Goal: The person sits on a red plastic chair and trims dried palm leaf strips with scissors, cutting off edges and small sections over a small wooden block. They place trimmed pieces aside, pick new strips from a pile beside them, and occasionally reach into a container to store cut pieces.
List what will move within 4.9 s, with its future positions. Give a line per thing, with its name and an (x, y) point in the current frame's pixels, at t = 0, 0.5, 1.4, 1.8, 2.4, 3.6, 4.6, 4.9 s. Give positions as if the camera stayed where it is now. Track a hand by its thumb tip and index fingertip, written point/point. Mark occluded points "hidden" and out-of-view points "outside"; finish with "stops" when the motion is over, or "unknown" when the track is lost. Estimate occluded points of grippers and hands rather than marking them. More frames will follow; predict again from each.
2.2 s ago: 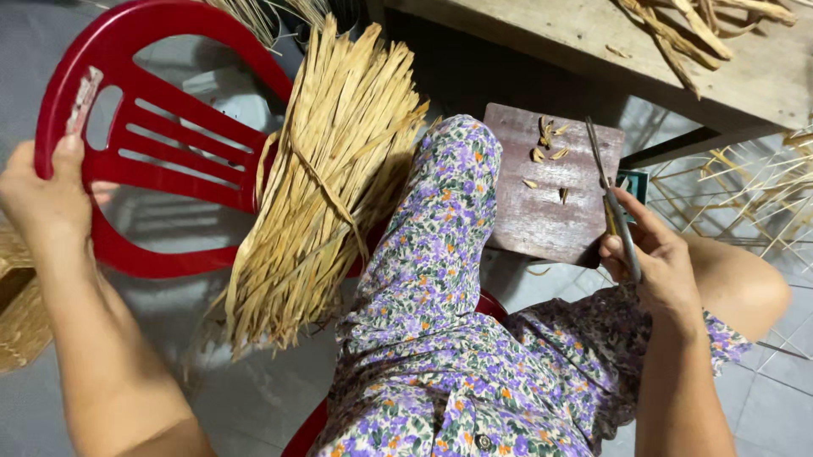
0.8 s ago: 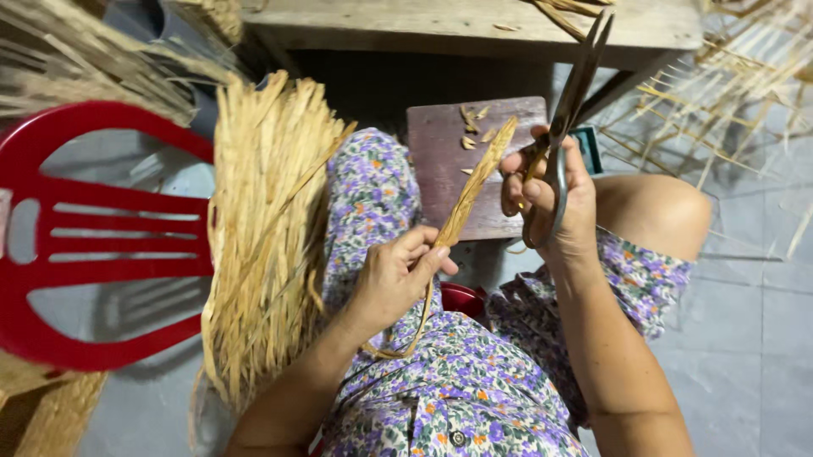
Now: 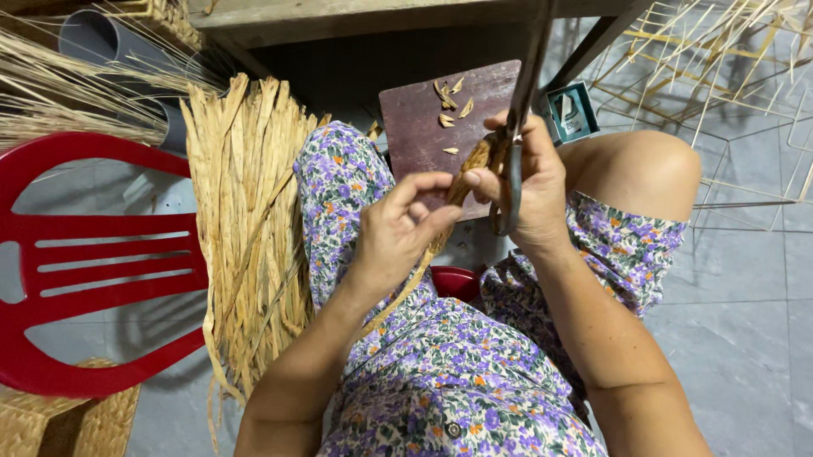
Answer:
large metal scissors: (518, 121) (477, 182) (449, 174) (479, 173) (674, 106) (479, 187) (496, 30) outside
dried palm leaf strip: (426, 260) (420, 250) (441, 245) (444, 236) (511, 179) (384, 254) hidden hidden
left hand: (452, 214)/(450, 189) (409, 164)/(413, 159) (425, 162)/(425, 167) (431, 163)/(430, 169) (421, 192)/(442, 175) (391, 209)/(409, 213) unknown
right hand: (468, 175)/(495, 123) (453, 213)/(473, 149) (426, 222)/(459, 156) (446, 209)/(461, 161) (616, 121)/(644, 87) (480, 219)/(471, 187) outside outside

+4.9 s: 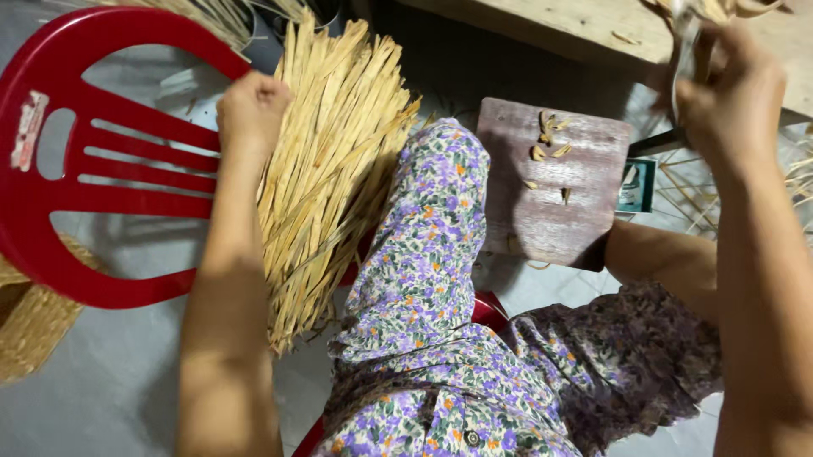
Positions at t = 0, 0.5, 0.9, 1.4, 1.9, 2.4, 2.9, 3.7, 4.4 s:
large metal scissors: (683, 57) (669, 139) (766, 157) (737, 169) (730, 166) (726, 161) (623, 173) (606, 183) (608, 179)
dried palm leaf strip: hidden (309, 105) (512, 252) (524, 249) (550, 266) (542, 274) (527, 253) stops
left hand: (294, 84)/(285, 82) (316, 102)/(311, 99) (488, 247)/(494, 244) (609, 194)/(611, 180) (616, 189)/(619, 191) (628, 182)/(625, 181) (585, 122)/(587, 124) (587, 129)/(585, 134) (582, 125)/(580, 130)
right hand: (685, 75)/(701, 24) (627, 165)/(649, 129) (678, 177)/(719, 132) (648, 193)/(691, 152) (651, 187)/(690, 150) (662, 174)/(720, 142) (581, 210)/(637, 160) (572, 211)/(615, 174) (570, 211)/(604, 176)

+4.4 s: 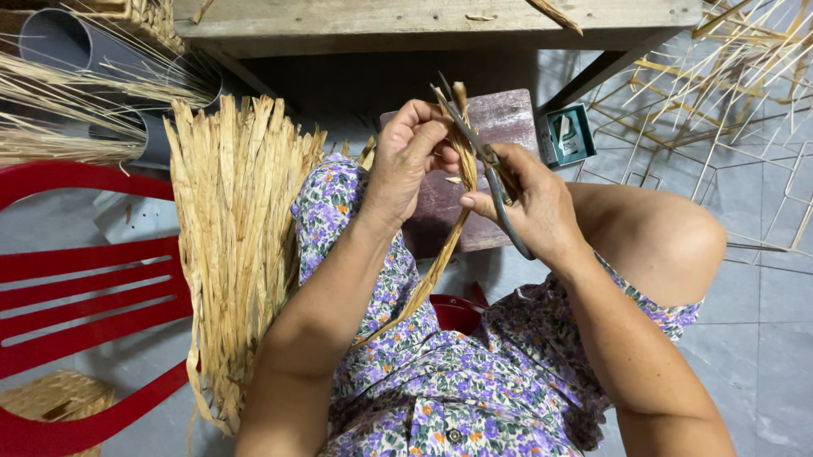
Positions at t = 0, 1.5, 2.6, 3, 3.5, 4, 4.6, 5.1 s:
large metal scissors: (486, 160) (765, 114) (498, 154) (487, 157) (497, 55) (499, 74) (501, 98) (502, 133)
dried palm leaf strip: (442, 260) (431, 127) (410, 207) (428, 212) (300, 56) hidden hidden hidden
dried palm leaf strip: hidden hidden hidden hidden hidden hidden (224, 175) (396, 188)
left hand: (441, 118)/(444, 122) (304, 133)/(316, 109) (430, 152)/(424, 156) (418, 144)/(434, 154) (119, 40)/(164, 30) (182, 146)/(174, 148) (226, 152)/(221, 143) (415, 181)/(406, 156)
right hand: (462, 204)/(485, 157) (717, 103)/(756, 81) (492, 197)/(499, 152) (464, 202)/(474, 150) (517, 87)/(516, 28) unknown

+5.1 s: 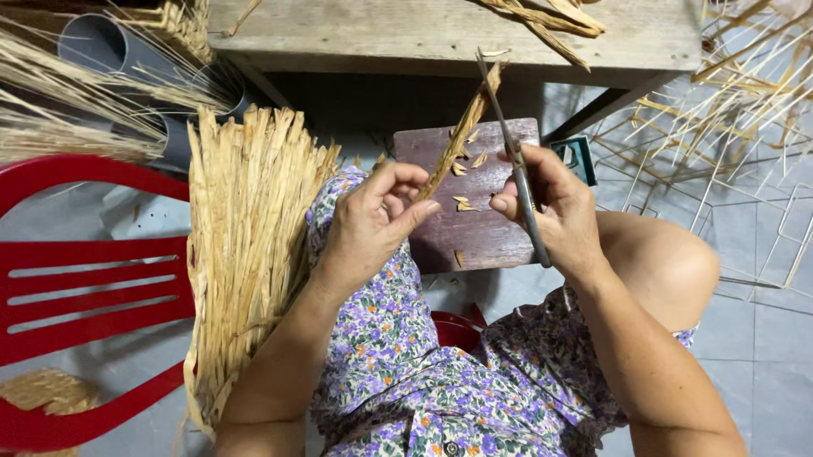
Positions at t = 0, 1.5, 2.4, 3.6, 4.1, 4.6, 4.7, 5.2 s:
large metal scissors: (516, 159) (493, 181) (735, 123) (510, 155) (497, 99) (544, 1) (520, 29) (543, 98)
dried palm leaf strip: (413, 203) (416, 233) (470, 150) (440, 202) (335, 103) hidden hidden hidden
left hand: (432, 198)/(424, 174) (462, 142)/(459, 142) (353, 138)/(368, 124) (421, 154)/(437, 161) (230, 95)/(246, 78) (237, 140)/(238, 147) (269, 182)/(254, 181) (350, 175)/(349, 167)
right hand: (491, 205)/(505, 152) (468, 209)/(485, 176) (680, 126)/(713, 103) (488, 204)/(496, 152) (517, 128)/(520, 78) (554, 2)/outside (528, 52)/(524, 9) (503, 131)/(528, 86)

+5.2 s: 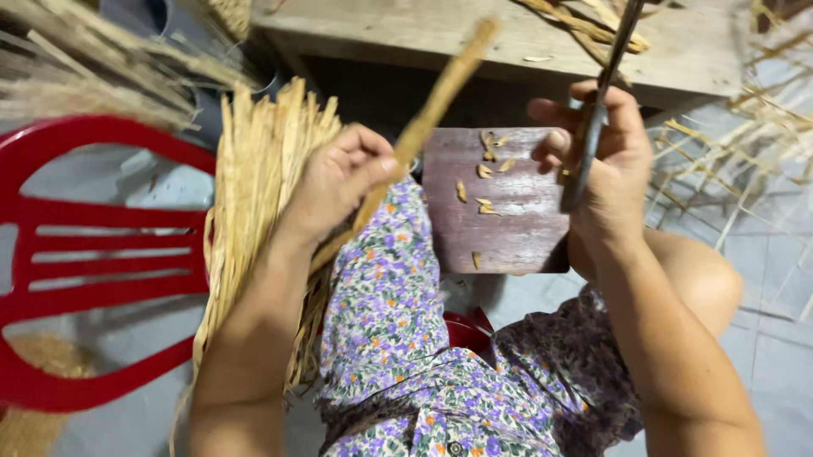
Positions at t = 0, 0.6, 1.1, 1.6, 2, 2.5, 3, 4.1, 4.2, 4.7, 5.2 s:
large metal scissors: (597, 108) (663, 120) (652, 125) (641, 125) (625, 127) (529, 162) (524, 169) (705, 125) (661, 141) (595, 151) (610, 146)
dried palm leaf strip: (384, 184) (476, 225) (484, 237) (475, 246) (484, 245) (457, 238) (454, 241) (439, 162) (446, 178) (447, 202) (443, 204)
left hand: (389, 165)/(388, 157) (528, 161)/(533, 153) (564, 167)/(562, 148) (535, 157)/(544, 147) (540, 156)/(545, 148) (495, 125)/(497, 122) (495, 122)/(495, 124) (438, 121)/(462, 124) (461, 143)/(473, 153) (485, 176)/(487, 187) (474, 179)/(478, 194)
right hand: (552, 137)/(582, 95) (592, 152)/(617, 108) (584, 150)/(616, 102) (576, 148)/(613, 103) (568, 153)/(600, 112) (493, 206)/(533, 146) (494, 202)/(515, 170) (658, 150)/(715, 118) (620, 163)/(662, 118) (575, 193)/(588, 140) (582, 179)/(589, 150)

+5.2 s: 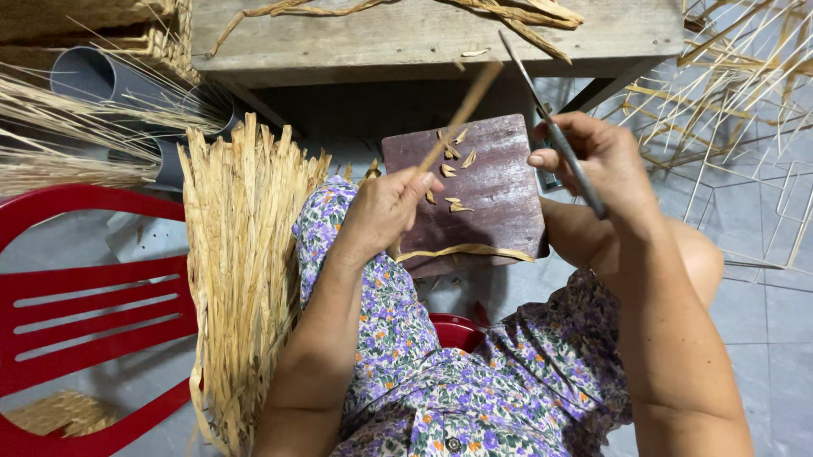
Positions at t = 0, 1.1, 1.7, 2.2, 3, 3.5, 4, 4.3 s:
large metal scissors: (549, 124) hidden (519, 97) (505, 91) (570, 93) (562, 96) (479, 154) (470, 159)
dried palm leaf strip: hidden hidden hidden (300, 186) (422, 238) (406, 235) (411, 238) (411, 240)
left hand: (425, 180)/(434, 194) (287, 196)/(275, 192) (283, 213)/(260, 206) (299, 189)/(297, 169) (493, 158)/(489, 140) (483, 151)/(473, 131) (438, 131)/(440, 135) (436, 132)/(436, 142)

